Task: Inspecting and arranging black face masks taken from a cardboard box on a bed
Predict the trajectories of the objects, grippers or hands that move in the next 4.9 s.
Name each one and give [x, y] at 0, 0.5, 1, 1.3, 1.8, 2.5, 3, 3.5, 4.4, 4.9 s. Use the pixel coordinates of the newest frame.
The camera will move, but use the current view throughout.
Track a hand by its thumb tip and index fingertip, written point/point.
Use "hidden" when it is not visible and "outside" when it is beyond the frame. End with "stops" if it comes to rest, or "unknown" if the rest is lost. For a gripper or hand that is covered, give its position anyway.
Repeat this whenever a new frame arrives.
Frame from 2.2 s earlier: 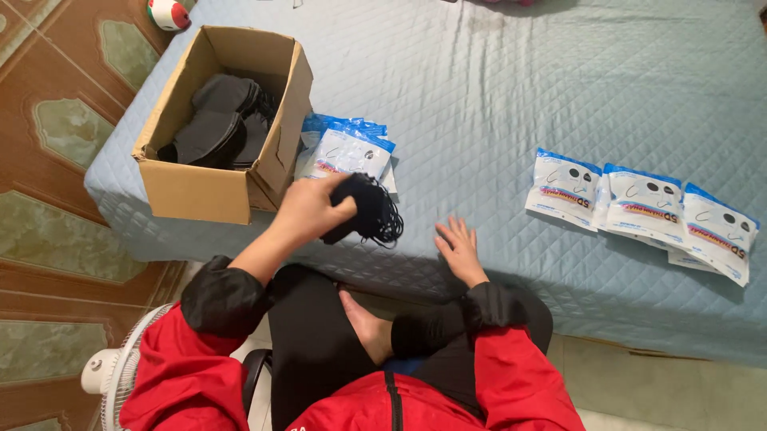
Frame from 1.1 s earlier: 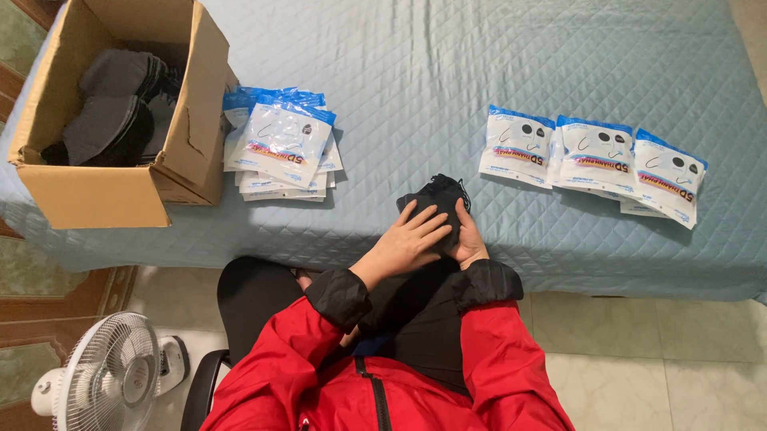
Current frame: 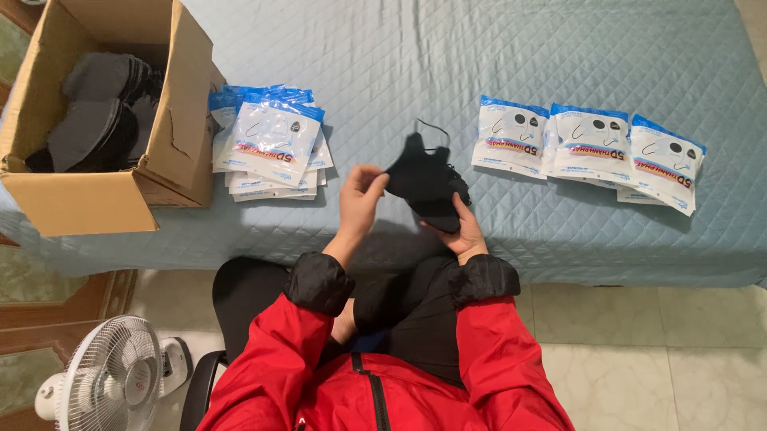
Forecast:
stack of black face masks: [441, 202] [446, 193] [435, 198] [433, 184] [441, 192] [445, 202] [439, 204] [445, 204] [447, 196] [452, 198]
black face mask: [417, 171] [380, 182] [378, 181] [378, 181] [378, 181] [378, 181] [378, 181] [378, 181] hidden hidden
black face mask: hidden hidden hidden hidden hidden hidden hidden [405, 165] [384, 181] [389, 194]
left hand: [386, 176]/[381, 171] [360, 189]/[352, 179] [426, 209]/[425, 202] [419, 188]/[416, 182] [438, 202]/[441, 191] [436, 224]/[432, 204] [413, 208]/[406, 190] [376, 172]/[374, 167] [361, 188]/[359, 176] [365, 197]/[363, 187]
right hand: [455, 190]/[434, 193] [468, 187]/[447, 189] [450, 193]/[430, 192] [450, 196]/[419, 210] [486, 195]/[432, 193] [472, 190]/[433, 192] [464, 186]/[426, 191] [465, 192]/[444, 189] [458, 193]/[441, 189] [468, 196]/[447, 192]

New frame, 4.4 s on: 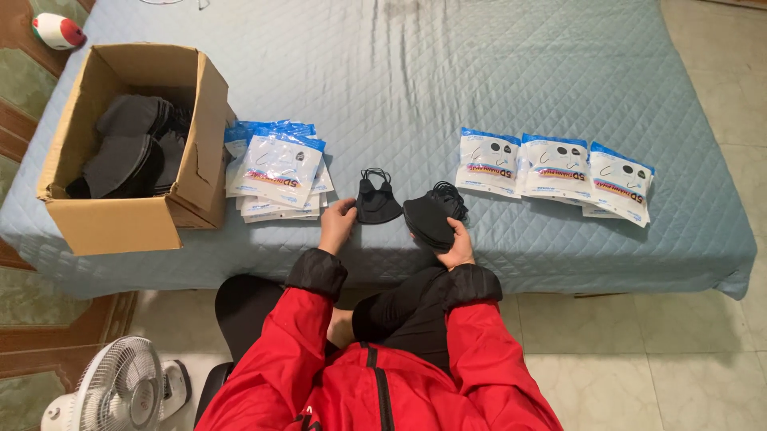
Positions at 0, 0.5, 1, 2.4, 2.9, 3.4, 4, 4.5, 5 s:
stack of black face masks: [434, 217] [438, 219] [430, 207] [434, 228] [431, 232] [441, 231] [437, 232] [432, 233] [426, 234]
black face mask: [378, 205] [382, 217] [380, 217] [389, 224] [386, 229] [386, 229] hidden hidden hidden
black face mask: hidden hidden hidden hidden hidden [399, 202] [379, 218] stops
left hand: [357, 212]/[356, 201] [361, 220]/[359, 211] [362, 223]/[355, 206] [376, 207]/[382, 197] [407, 235]/[403, 218] [373, 207]/[372, 204] [356, 221]/[357, 214] [356, 222]/[357, 215] [367, 219]/[368, 209]
right hand: [443, 214]/[428, 210] [452, 216]/[434, 214] [443, 208]/[424, 201] [447, 228]/[428, 227] [441, 233]/[424, 234] [450, 229]/[434, 230] [452, 231]/[436, 232] [446, 233]/[430, 233] [438, 234]/[425, 233]

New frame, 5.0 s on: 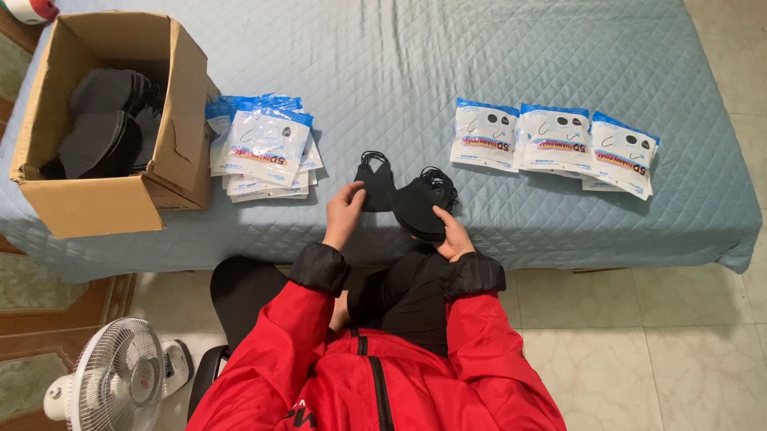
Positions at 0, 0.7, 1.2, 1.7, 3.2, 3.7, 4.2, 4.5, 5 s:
black face mask: hidden [412, 197] [370, 185] [374, 191] [365, 184] stops
left hand: [362, 191]/[362, 181] [386, 192]/[387, 189] [348, 191]/[348, 183] [350, 194]/[351, 181] [399, 205]/[396, 194] [400, 209]/[392, 190] [400, 208]/[389, 188] [402, 211]/[391, 192] [403, 211]/[393, 193]
right hand: [434, 206]/[421, 205] [432, 205]/[418, 204] [447, 201]/[426, 204] [450, 200]/[430, 203] [436, 204]/[422, 206] stops

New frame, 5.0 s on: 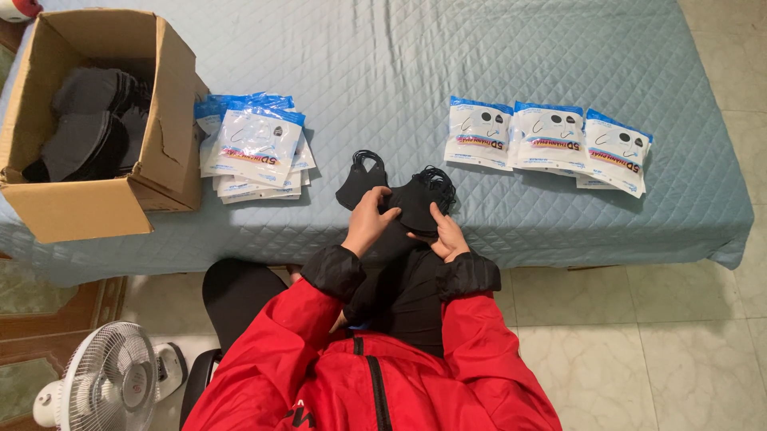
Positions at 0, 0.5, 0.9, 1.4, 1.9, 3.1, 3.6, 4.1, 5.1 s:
stack of black face masks: [421, 204] [423, 205] [428, 205] [434, 198] [429, 200] [437, 198] [437, 198] [429, 199] [420, 202]
black face mask: hidden [410, 202] [398, 196] [367, 187] [367, 193] [372, 204] hidden hidden hidden
black face mask: hidden hidden hidden hidden hidden [379, 173] [367, 191] stops
left hand: [399, 210]/[388, 193] [393, 207]/[384, 201] [376, 193]/[370, 183] [342, 191]/[341, 181] [342, 192]/[345, 184] [354, 182]/[353, 177] [343, 194]/[344, 185] [345, 194]/[345, 186] [393, 203]/[390, 191]
right hand: [430, 204]/[416, 208] [430, 204]/[419, 207] [429, 206]/[422, 206] [444, 198]/[434, 201] [442, 201]/[432, 202] [447, 196]/[436, 199] [448, 198]/[435, 200] [442, 200]/[428, 201] [429, 204]/[421, 205]

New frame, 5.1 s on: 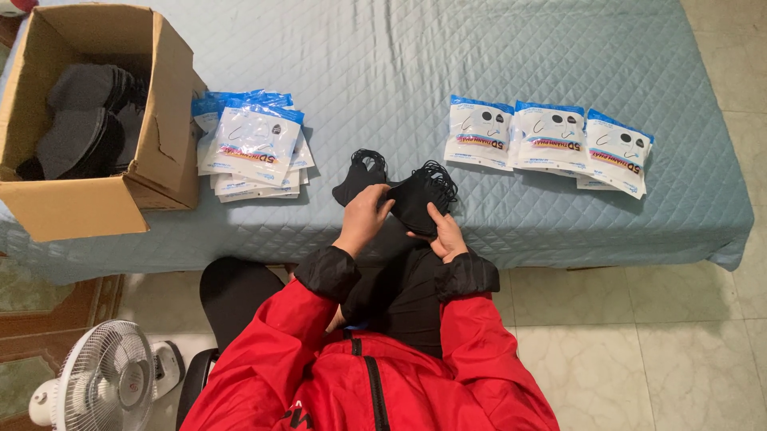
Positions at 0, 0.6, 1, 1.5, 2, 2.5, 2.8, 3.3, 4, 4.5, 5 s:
stack of black face masks: [419, 201] [431, 199] [432, 199] [431, 199] [423, 201] [416, 203] [416, 203] [430, 200] [433, 196] stops
black face mask: hidden [374, 171] [367, 190] [367, 192] [368, 192] [358, 183] [358, 183] hidden hidden hidden hidden
black face mask: hidden hidden hidden hidden hidden hidden hidden [387, 179] [369, 192] stops
left hand: [392, 201]/[389, 189] [350, 181]/[349, 169] [344, 193]/[343, 180] [342, 194]/[341, 182] [343, 190]/[344, 178] [389, 203]/[383, 181] [388, 203]/[385, 195] [360, 177]/[359, 172] [346, 191]/[345, 181] stops
right hand: [429, 203]/[420, 204] [441, 198]/[430, 200] [443, 198]/[432, 200] [445, 198]/[432, 199] [432, 202]/[423, 202] [425, 209]/[416, 205] [426, 206]/[416, 207] [434, 200]/[428, 199] [442, 198]/[437, 198] [443, 195]/[439, 202] [443, 193]/[443, 206]

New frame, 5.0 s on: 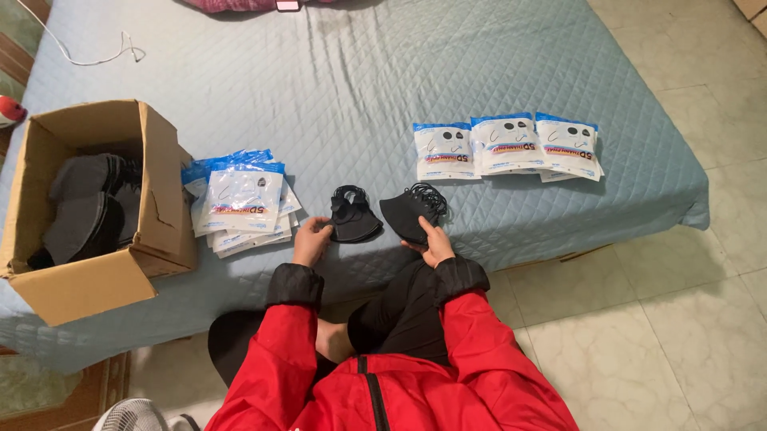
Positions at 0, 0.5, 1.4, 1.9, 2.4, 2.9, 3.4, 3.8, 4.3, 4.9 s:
stack of black face masks: [410, 213] [407, 213] [407, 217] [408, 217] [412, 211] [415, 205] [417, 207] [427, 213] stops
left hand: [334, 228]/[330, 222] [331, 228]/[329, 220] [362, 199]/[354, 190] [359, 209]/[354, 192] [360, 289]/[362, 288] [338, 325]/[321, 330] [331, 321]/[318, 327] [337, 321]/[321, 332] [349, 320]/[322, 323] [346, 324]/[333, 326]
right hand: [418, 211]/[421, 223] [416, 210]/[420, 222] [415, 216]/[418, 225] [416, 215]/[420, 225] [422, 210]/[420, 210] [427, 203]/[440, 209] [426, 207]/[436, 213] [437, 210]/[433, 217] [433, 206]/[449, 209] [421, 210]/[449, 210]

